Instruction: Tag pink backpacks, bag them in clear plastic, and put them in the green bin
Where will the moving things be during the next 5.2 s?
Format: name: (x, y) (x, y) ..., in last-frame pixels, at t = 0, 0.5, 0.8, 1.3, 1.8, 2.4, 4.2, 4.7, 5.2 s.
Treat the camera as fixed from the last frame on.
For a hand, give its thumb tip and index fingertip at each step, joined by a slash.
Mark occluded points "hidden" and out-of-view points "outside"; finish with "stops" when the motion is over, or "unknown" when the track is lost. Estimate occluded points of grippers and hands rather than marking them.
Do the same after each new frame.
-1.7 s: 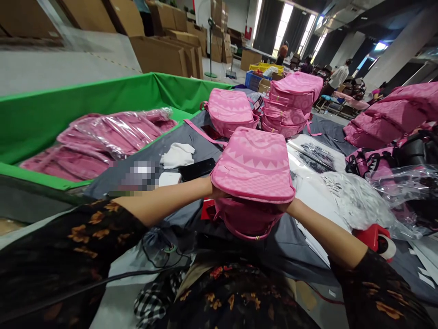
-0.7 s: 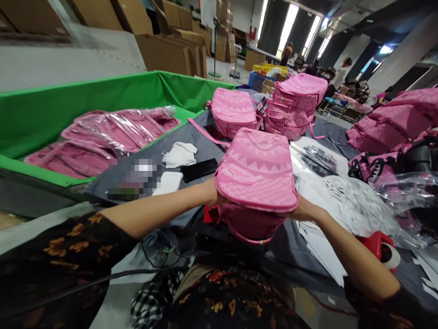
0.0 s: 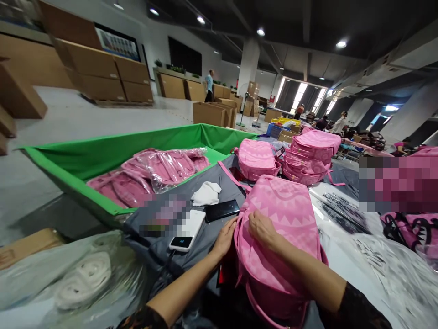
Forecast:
pink patterned backpack: (281, 242) (281, 254) (281, 254) (280, 256) (282, 246) (297, 242) (286, 232) (295, 245) (286, 236)
left hand: (235, 221)/(240, 217) (207, 223)/(210, 216) (174, 216)/(175, 207) (239, 231)/(237, 236) (273, 311)/(265, 314) (289, 298)/(287, 296) (326, 302)/(320, 306) unknown
right hand: (251, 221)/(249, 221) (263, 249)/(259, 240) (272, 248)/(267, 253) (241, 229)/(238, 227) (243, 205)/(248, 210) (309, 309)/(302, 306) unknown

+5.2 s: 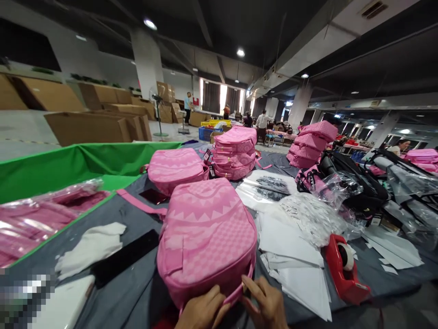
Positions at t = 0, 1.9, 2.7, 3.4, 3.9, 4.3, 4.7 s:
pink patterned backpack: (207, 238) (201, 233) (196, 238) stops
red and black hang tag: (226, 320) (226, 320) (226, 320) (226, 320) (226, 320) outside outside
translucent white paper sleeve: hidden (303, 280) outside outside outside outside outside
left hand: (223, 302)/(223, 306) (160, 303)/(174, 284) outside outside outside/(191, 320) (235, 300)/(228, 288) (211, 303)/(211, 320)
right hand: (246, 294)/(240, 281) (301, 262)/(304, 268) outside unknown

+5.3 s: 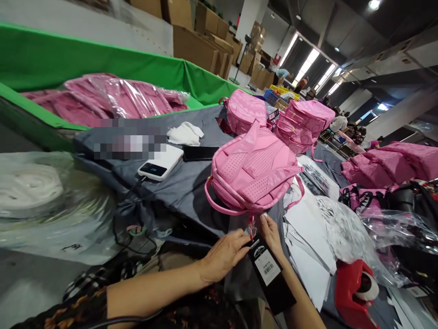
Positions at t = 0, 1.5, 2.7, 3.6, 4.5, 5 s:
red and black hang tag: (271, 274) (239, 253) (235, 257) (238, 249) hidden hidden
left hand: (248, 247)/(252, 247) (247, 216)/(243, 218) (246, 221)/(240, 217) (247, 221)/(245, 223) unknown
right hand: (259, 213)/(257, 222) (250, 212)/(246, 217) (253, 218)/(251, 217) (252, 216)/(250, 221) (319, 256)/(313, 258) (376, 309)/(371, 319)

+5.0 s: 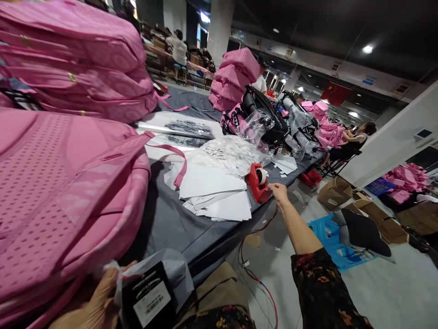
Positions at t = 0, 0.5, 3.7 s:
pink patterned backpack: (62, 201) (62, 201) (58, 249)
right hand: (269, 182)/(270, 188) (236, 195)/(240, 205) outside

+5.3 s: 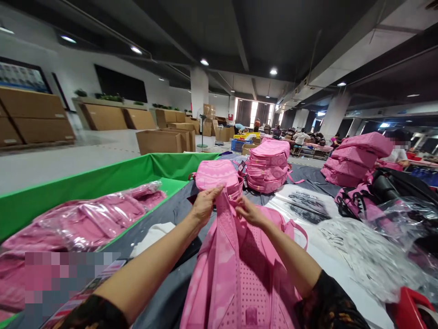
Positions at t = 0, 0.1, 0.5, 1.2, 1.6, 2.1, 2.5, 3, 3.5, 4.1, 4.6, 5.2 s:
pink patterned backpack: (243, 274) (245, 274) (248, 274) (250, 252) (247, 250) (252, 254) (255, 264) (249, 280) (244, 262) (245, 263) (247, 305) (249, 296)
left hand: (225, 185)/(223, 191) (226, 184)/(225, 191) (253, 212)/(246, 215) (278, 225)/(284, 227) (280, 224)/(275, 228) (293, 212)/(297, 206) (287, 215)/(294, 213) (282, 273)/(283, 281) (228, 211)/(227, 209) (241, 216)/(240, 211) (238, 239)/(240, 240) (261, 244)/(253, 225)
right hand: (235, 209)/(230, 209) (227, 246)/(227, 247) (274, 269)/(272, 273) (286, 216)/(290, 218) (283, 213)/(287, 214) (293, 196)/(300, 202) (291, 205)/(293, 201) (275, 193)/(278, 198) (261, 217)/(264, 206) (264, 224)/(266, 215) (267, 248)/(267, 242) (263, 228)/(262, 222)

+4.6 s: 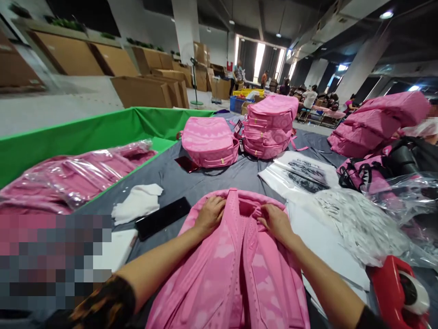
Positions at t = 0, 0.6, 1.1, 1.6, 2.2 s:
pink patterned backpack: (233, 265) (236, 255) (238, 242) (237, 237) (239, 238)
left hand: (227, 206)/(229, 207) (252, 213)/(245, 192) (248, 217)/(251, 200) stops
right hand: (258, 216)/(258, 210) (256, 196)/(256, 190) (269, 197)/(269, 188) (238, 185)/(235, 184) (231, 184)/(232, 181)

